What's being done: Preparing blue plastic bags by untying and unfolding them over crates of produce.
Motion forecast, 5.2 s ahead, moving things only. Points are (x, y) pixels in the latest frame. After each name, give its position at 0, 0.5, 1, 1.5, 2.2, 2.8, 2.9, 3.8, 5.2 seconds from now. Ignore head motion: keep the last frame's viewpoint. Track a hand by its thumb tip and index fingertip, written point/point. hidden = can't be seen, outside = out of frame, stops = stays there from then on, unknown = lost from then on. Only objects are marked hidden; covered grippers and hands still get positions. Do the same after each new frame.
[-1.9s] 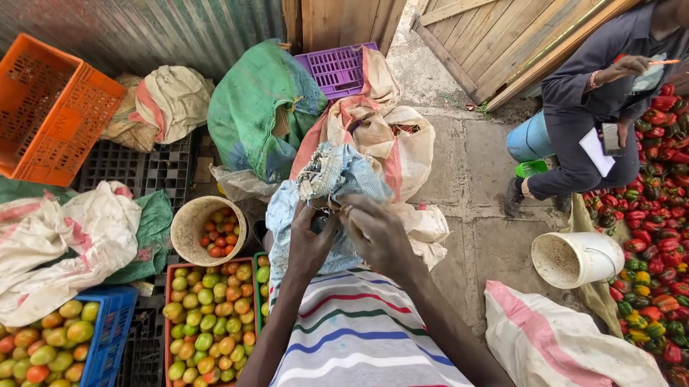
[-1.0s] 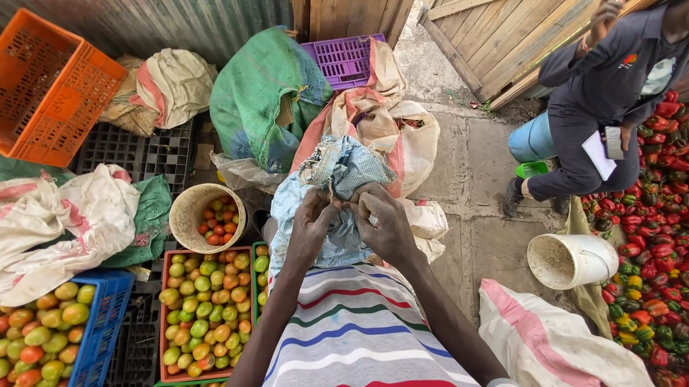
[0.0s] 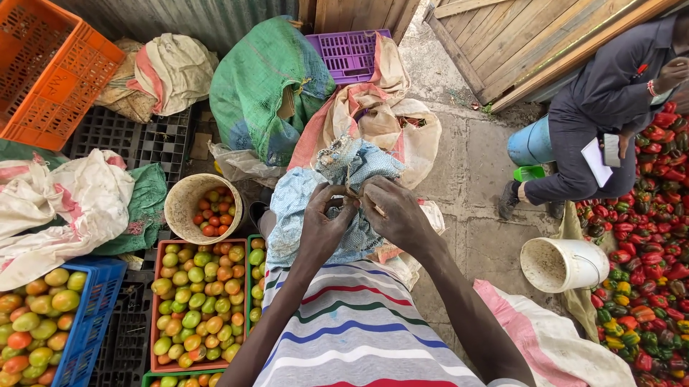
light blue woven sack: (328, 188) (332, 191) (334, 192) (332, 191) (328, 194) (332, 194) (332, 192) (333, 191) (347, 203)
left hand: (359, 201)/(355, 193) (356, 200)/(356, 195) (348, 199)/(351, 203) (358, 206)/(356, 198) (360, 212)/(359, 208) (362, 211)/(362, 209) (361, 211)/(362, 207) (362, 206)/(364, 202) (372, 196)/(342, 201)
right hand: (364, 199)/(371, 211) (362, 204)/(371, 216) (359, 213)/(364, 223) (364, 207)/(384, 217) (365, 214)/(376, 221) (369, 214)/(382, 217) (369, 214)/(381, 218) (369, 211)/(385, 224) (376, 191)/(390, 218)

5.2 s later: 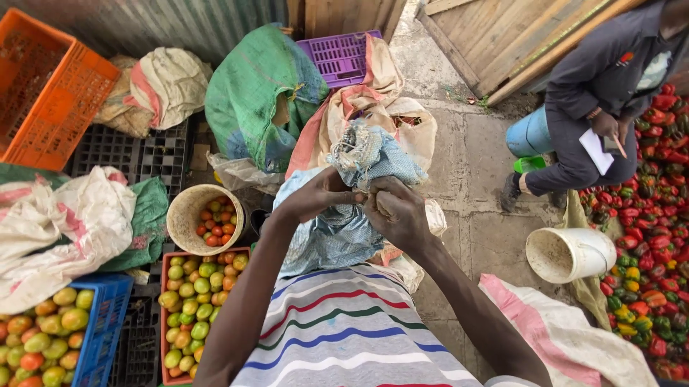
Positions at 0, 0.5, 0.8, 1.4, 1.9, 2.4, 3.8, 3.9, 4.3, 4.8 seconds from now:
light blue woven sack: (342, 204) (286, 179) (338, 181) (342, 192) (341, 187) (354, 176) (364, 207) stops
left hand: (367, 196)/(337, 203) (345, 174)/(324, 140) (356, 185)/(335, 187) (360, 193)/(338, 166) (364, 194)/(340, 171) (366, 204)/(371, 194) (379, 236)/(382, 236) stops
right hand: (370, 191)/(386, 217) (376, 195)/(398, 207) (364, 187)/(377, 202) (374, 212)/(393, 219) (370, 210)/(386, 220) (374, 202)/(394, 221) (387, 239)/(421, 248) (389, 241)/(420, 250) (389, 239)/(417, 249) (388, 239)/(413, 247)

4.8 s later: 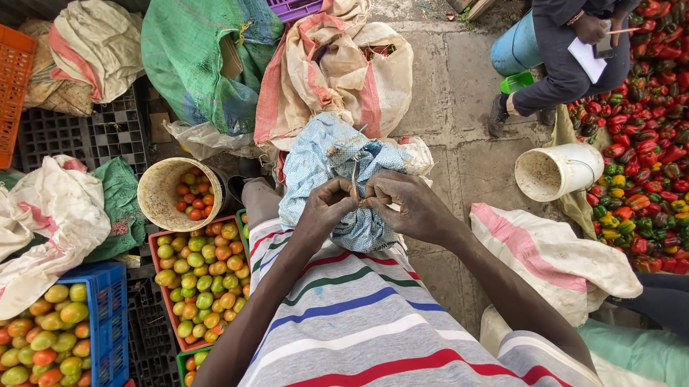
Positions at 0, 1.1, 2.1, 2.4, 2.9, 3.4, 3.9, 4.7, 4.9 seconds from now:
right hand: (367, 199)/(395, 206) (373, 203)/(397, 208) (370, 206)/(391, 211) (367, 207)/(383, 216) (364, 201)/(388, 219) (373, 217)/(395, 227) (368, 214)/(379, 220) (355, 206)/(384, 229) (359, 205)/(383, 227)

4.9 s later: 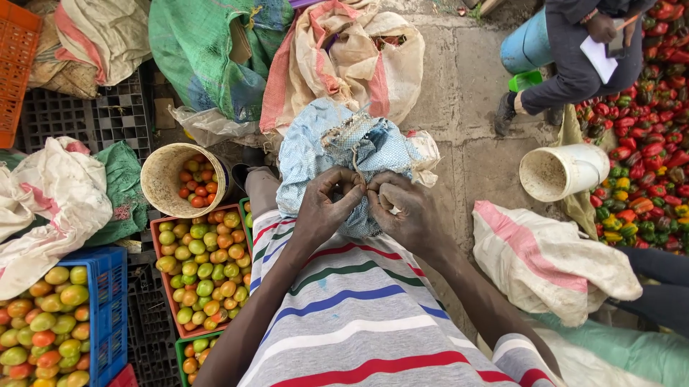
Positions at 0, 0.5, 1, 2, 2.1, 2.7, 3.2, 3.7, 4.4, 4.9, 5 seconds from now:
light blue woven sack: (340, 156) (340, 157) (341, 156) (341, 151) (343, 149) (330, 148) (339, 147) (343, 145) (338, 140) stops
left hand: (362, 187)/(362, 187) (366, 188)/(366, 190) (361, 184)/(363, 185) (367, 189)/(369, 185) (366, 187)/(371, 184) (353, 195)/(357, 185) (349, 188)/(353, 186) (350, 186)/(353, 182) (346, 196)/(347, 192) (342, 181)/(343, 182) (341, 180)/(343, 182)
right hand: (370, 192)/(394, 215) (371, 197)/(389, 209) (371, 188)/(386, 210) (370, 184)/(386, 196) (368, 184)/(384, 196) (355, 186)/(375, 194) (350, 185)/(372, 190) (359, 178)/(377, 182) (353, 180)/(366, 191) (346, 181)/(362, 192) (342, 184)/(360, 190)

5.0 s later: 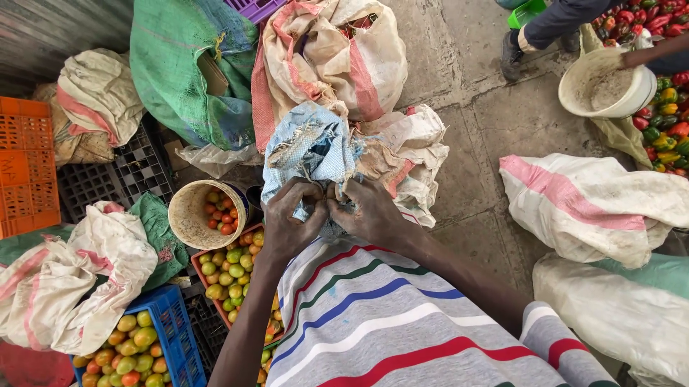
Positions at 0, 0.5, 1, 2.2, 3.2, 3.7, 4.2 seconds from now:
light blue woven sack: (309, 157) (308, 157) (314, 154) (310, 156) (268, 135) (306, 161) (312, 171)
left hand: (322, 197)/(323, 199) (319, 194)/(320, 198) (327, 195)/(327, 193) (325, 181)/(322, 180) (300, 173)/(286, 150) (324, 185)/(324, 173) (338, 198)/(341, 188)
right hand: (324, 200)/(342, 203) (323, 195)/(339, 207) (324, 196)/(344, 207) (337, 177)/(348, 180) (309, 136)/(316, 129) (350, 169)/(373, 142) (345, 195)/(362, 209)

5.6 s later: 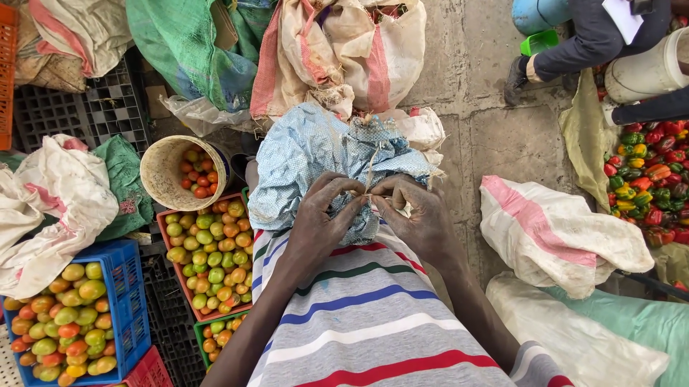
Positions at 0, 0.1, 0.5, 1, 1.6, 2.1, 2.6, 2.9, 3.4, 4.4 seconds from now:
right hand: (373, 196)/(402, 218) (374, 198)/(399, 219) (367, 202)/(388, 222) (373, 205)/(396, 231) (370, 206)/(393, 231) (368, 201)/(391, 228) (374, 200)/(398, 228) (371, 200)/(392, 227) (374, 201)/(396, 227) (367, 203)/(381, 225)

